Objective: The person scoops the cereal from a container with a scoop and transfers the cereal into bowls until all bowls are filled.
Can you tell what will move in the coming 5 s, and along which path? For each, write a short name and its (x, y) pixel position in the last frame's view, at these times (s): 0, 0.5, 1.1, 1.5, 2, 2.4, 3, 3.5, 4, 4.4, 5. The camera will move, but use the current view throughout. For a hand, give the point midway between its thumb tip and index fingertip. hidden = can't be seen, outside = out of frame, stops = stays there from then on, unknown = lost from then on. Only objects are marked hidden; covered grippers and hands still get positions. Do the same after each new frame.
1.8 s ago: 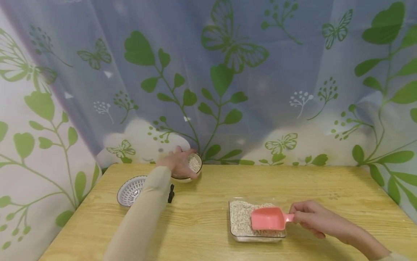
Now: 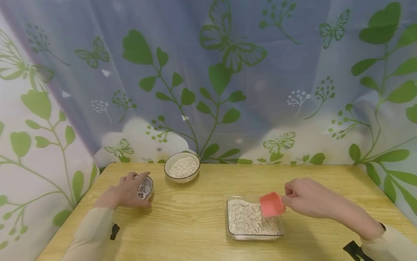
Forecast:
pink plastic scoop: (273, 205) (270, 204) (265, 209) (265, 210) (265, 212) (265, 212) (266, 208) (268, 206) (259, 205) (251, 215) (273, 208)
black-and-white patterned bowl: (136, 191) (136, 189) (152, 195) (169, 201) (182, 207) (188, 209) stops
left hand: (154, 185) (153, 185) (168, 190) (183, 197) (196, 203) (201, 206) (226, 204) (242, 207) (241, 210) (241, 209) (245, 205)
right hand: (283, 199) (277, 196) (274, 201) (278, 203) (279, 204) (279, 204) (282, 202) (283, 203) (278, 204) (270, 213) (288, 204)

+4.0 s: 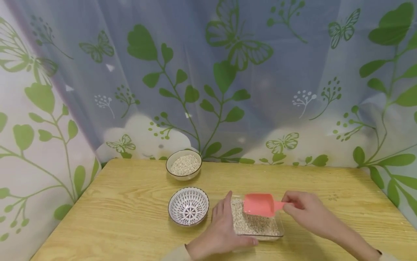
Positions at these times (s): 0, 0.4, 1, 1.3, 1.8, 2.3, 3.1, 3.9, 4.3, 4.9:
pink plastic scoop: (261, 205) (251, 215) (275, 208) (280, 210) (278, 207) (273, 211) (265, 213) (264, 216) (263, 216) (260, 216)
right hand: (279, 205) (271, 214) (290, 205) (292, 203) (286, 203) (286, 205) (277, 207) (276, 212) (280, 212) (275, 212)

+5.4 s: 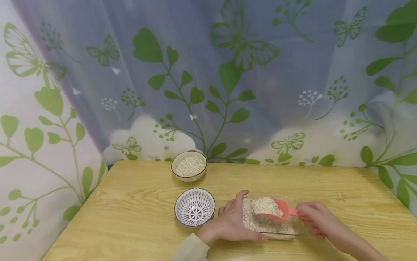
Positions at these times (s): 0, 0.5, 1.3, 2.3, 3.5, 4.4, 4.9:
pink plastic scoop: (274, 210) (282, 201) (279, 200) (282, 197) (264, 188) (231, 188) (215, 194)
left hand: (256, 207) (254, 206) (253, 206) (246, 194) (198, 196) (197, 201) (198, 201)
right hand: (300, 209) (306, 207) (300, 206) (304, 203) (287, 192) (258, 193) (238, 198)

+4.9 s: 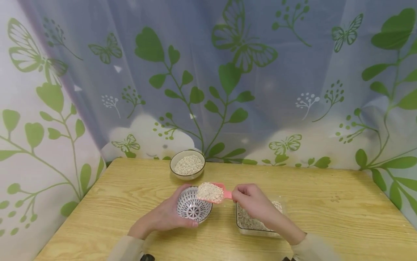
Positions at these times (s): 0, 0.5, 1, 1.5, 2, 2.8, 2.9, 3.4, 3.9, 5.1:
pink plastic scoop: (212, 193) (203, 199) (200, 198) (203, 196) (212, 194) (254, 200) (255, 204) (255, 212) (268, 215) (285, 212)
left hand: (195, 199) (195, 199) (195, 199) (195, 199) (198, 197) (198, 193) (199, 193) (206, 193) (238, 203) (252, 203)
right hand: (235, 197) (220, 202) (217, 206) (221, 205) (228, 200) (273, 201) (276, 204) (276, 211) (285, 211) (297, 200)

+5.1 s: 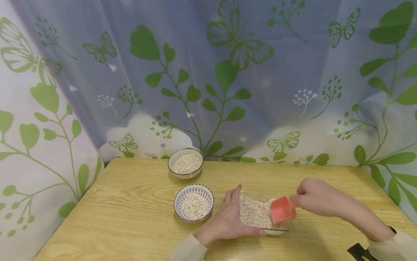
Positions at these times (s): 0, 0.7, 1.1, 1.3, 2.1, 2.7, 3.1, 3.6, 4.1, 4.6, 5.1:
pink plastic scoop: (283, 210) (277, 214) (265, 208) (262, 207) (258, 212) (255, 212) (253, 211) (263, 207) (268, 208) (273, 203) (272, 202)
right hand: (295, 198) (286, 203) (280, 203) (276, 203) (271, 207) (275, 209) (274, 208) (285, 207) (290, 208) stops

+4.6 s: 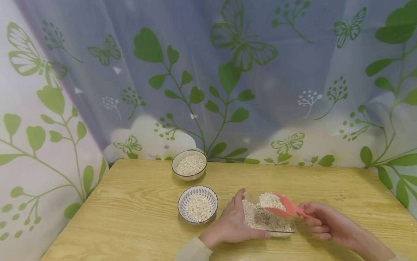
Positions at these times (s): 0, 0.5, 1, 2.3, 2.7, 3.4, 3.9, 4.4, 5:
pink plastic scoop: (278, 205) (277, 204) (278, 200) (280, 196) (278, 195) (260, 190) (244, 184) (229, 186) (214, 194)
left hand: (254, 204) (254, 203) (254, 203) (228, 194) (210, 194) (199, 191) (199, 194) (200, 198) (200, 198)
right hand: (297, 208) (297, 208) (298, 205) (301, 201) (299, 200) (281, 194) (266, 189) (253, 190) (234, 194)

